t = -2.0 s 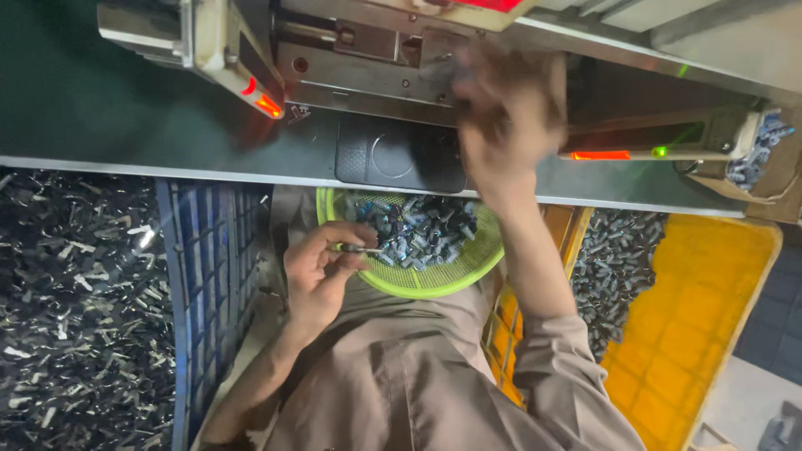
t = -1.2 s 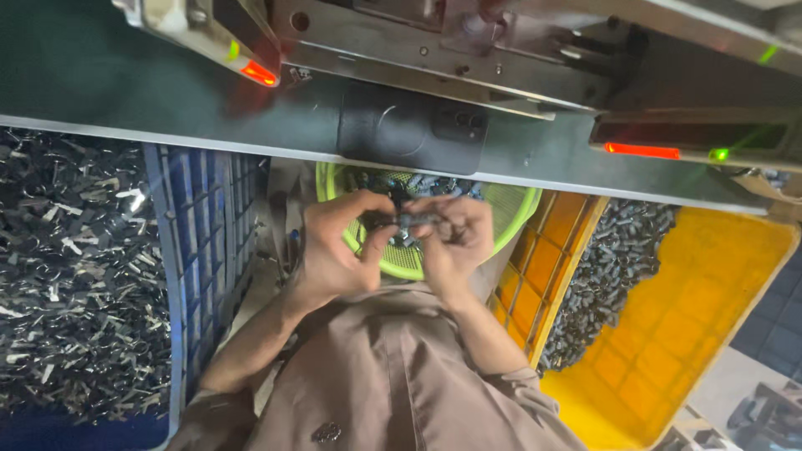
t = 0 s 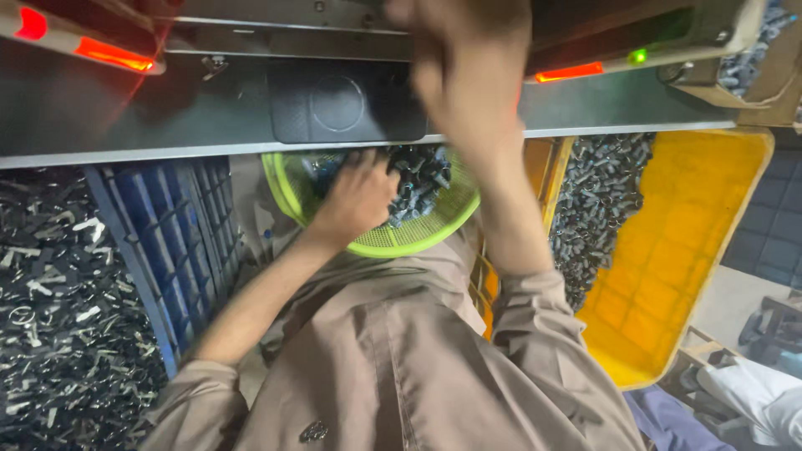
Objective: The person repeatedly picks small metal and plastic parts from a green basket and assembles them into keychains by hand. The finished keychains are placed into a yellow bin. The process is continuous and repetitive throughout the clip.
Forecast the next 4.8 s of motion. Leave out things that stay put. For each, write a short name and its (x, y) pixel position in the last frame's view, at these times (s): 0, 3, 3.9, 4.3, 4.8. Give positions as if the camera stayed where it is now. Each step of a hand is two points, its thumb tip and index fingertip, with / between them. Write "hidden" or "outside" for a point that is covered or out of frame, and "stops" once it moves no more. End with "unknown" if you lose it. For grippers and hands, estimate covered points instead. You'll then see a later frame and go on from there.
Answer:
small metal pin tool: hidden hidden (388, 223) (386, 236) (345, 213)
small blue-grey cylindrical part: hidden hidden (418, 222) (430, 202) (433, 143)
left hand: (384, 188)/(389, 180) (432, 169)/(436, 159) (412, 232)/(402, 218) (407, 236)/(400, 232) (346, 211)/(352, 216)

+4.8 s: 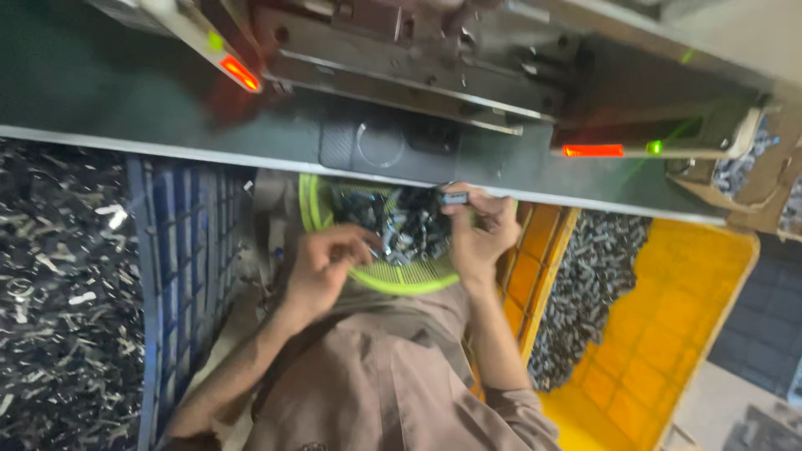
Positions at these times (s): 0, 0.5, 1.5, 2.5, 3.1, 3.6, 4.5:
small blue-grey cylindrical part: (454, 198) (442, 36) hidden hidden hidden hidden hidden
left hand: (365, 247)/(369, 253) (347, 241)/(353, 253) (382, 239)/(375, 231) (396, 250)/(395, 240) (462, 53)/(452, 48) (448, 186)/(455, 183) (370, 241)/(369, 236)
right hand: (458, 195)/(484, 193) (457, 34)/(451, 12) (401, 235)/(429, 226) (478, 127)/(473, 114) (435, 258)/(434, 256) (411, 247)/(413, 246) (368, 211)/(374, 189)

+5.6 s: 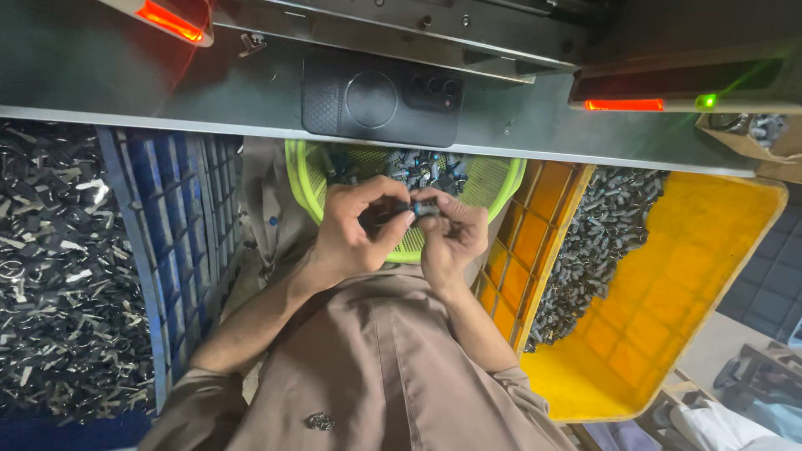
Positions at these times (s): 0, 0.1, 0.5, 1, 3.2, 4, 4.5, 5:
small metal pin tool: (386, 209) (390, 208) hidden hidden hidden (380, 225) (350, 212) hidden
small blue-grey cylindrical part: (424, 208) (425, 206) (412, 186) outside hidden hidden hidden hidden
small blue-grey cylindrical part: hidden hidden hidden hidden hidden (413, 227) (478, 84) hidden
left hand: (411, 214)/(405, 202) (412, 217)/(406, 204) (356, 230)/(346, 215) (332, 225)/(346, 221) (387, 191)/(393, 177) (398, 233)/(398, 221) (348, 217)/(349, 210) (301, 243)/(331, 242)
right hand: (430, 211)/(445, 201) (429, 208)/(444, 201) (406, 190)/(420, 170) outside (463, 58)/(453, 38) (415, 221)/(445, 218) (481, 86)/(518, 79) (483, 52)/(472, 28)

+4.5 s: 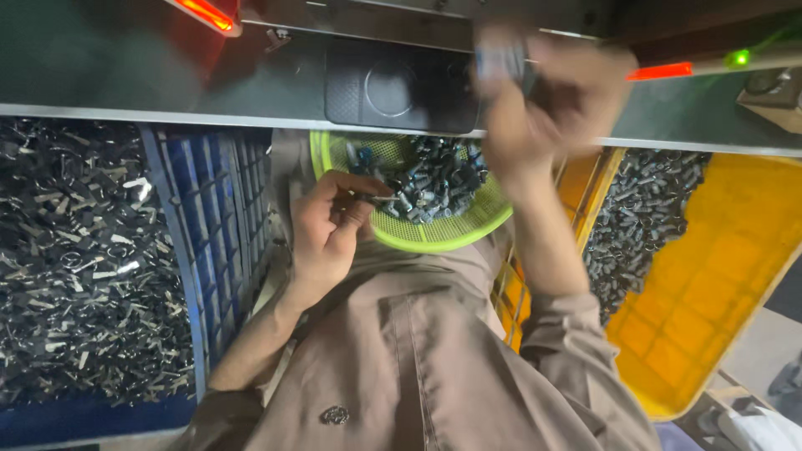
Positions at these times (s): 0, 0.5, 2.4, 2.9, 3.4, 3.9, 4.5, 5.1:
small blue-grey cylindrical part: hidden hidden hidden (436, 203) (444, 189) hidden hidden hidden
small blue-grey cylindrical part: hidden hidden hidden hidden hidden hidden (403, 186) (428, 185)
left hand: (371, 203)/(372, 197) (326, 225)/(355, 227) (410, 187)/(399, 167) (421, 210)/(428, 192) (397, 238)/(410, 231) (349, 214)/(373, 226) (390, 203)/(375, 173) (358, 247)/(365, 234)
right hand: (501, 64)/(540, 53) (503, 27)/(490, 1) unknown

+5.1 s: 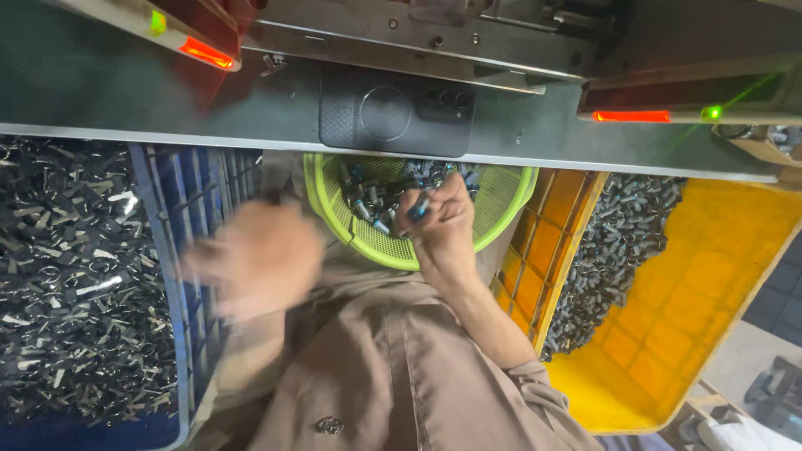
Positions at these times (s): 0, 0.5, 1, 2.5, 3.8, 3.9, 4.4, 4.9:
small blue-grey cylindrical part: hidden hidden hidden (414, 219) outside outside hidden hidden
left hand: (350, 273)/(357, 259) (375, 211)/(374, 194) (427, 157)/(430, 136) (410, 231)/(398, 213) (384, 225)/(385, 232) (377, 214)/(380, 218) (380, 218)/(372, 193) (389, 213)/(382, 202)
right hand: (414, 201)/(441, 191) (488, 48)/(485, 42) unknown

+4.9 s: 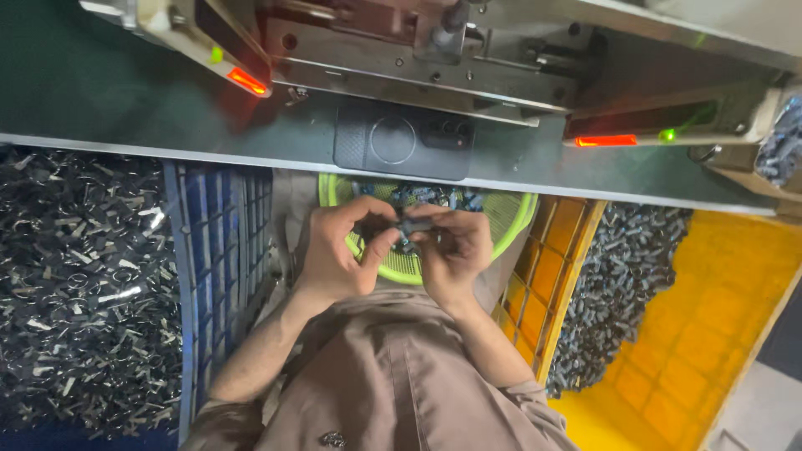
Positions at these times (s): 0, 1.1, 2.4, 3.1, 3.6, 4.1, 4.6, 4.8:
small blue-grey cylindrical part: hidden hidden (409, 229) (451, 197) (432, 188) (429, 28) (441, 30) (441, 30)
left hand: (395, 232)/(389, 221) (417, 200)/(407, 194) (394, 235)/(389, 225) (294, 233)/(319, 232) (396, 186)/(398, 175) (381, 16)/outside (370, 179)/(385, 196) (367, 229)/(392, 221)
right hand: (417, 231)/(441, 219) (458, 55)/(447, 47) (408, 230)/(434, 220) (449, 198)/(455, 182) (433, 192)/(449, 176) (454, 38)/(444, 17) (410, 212)/(420, 198) (391, 230)/(400, 219)

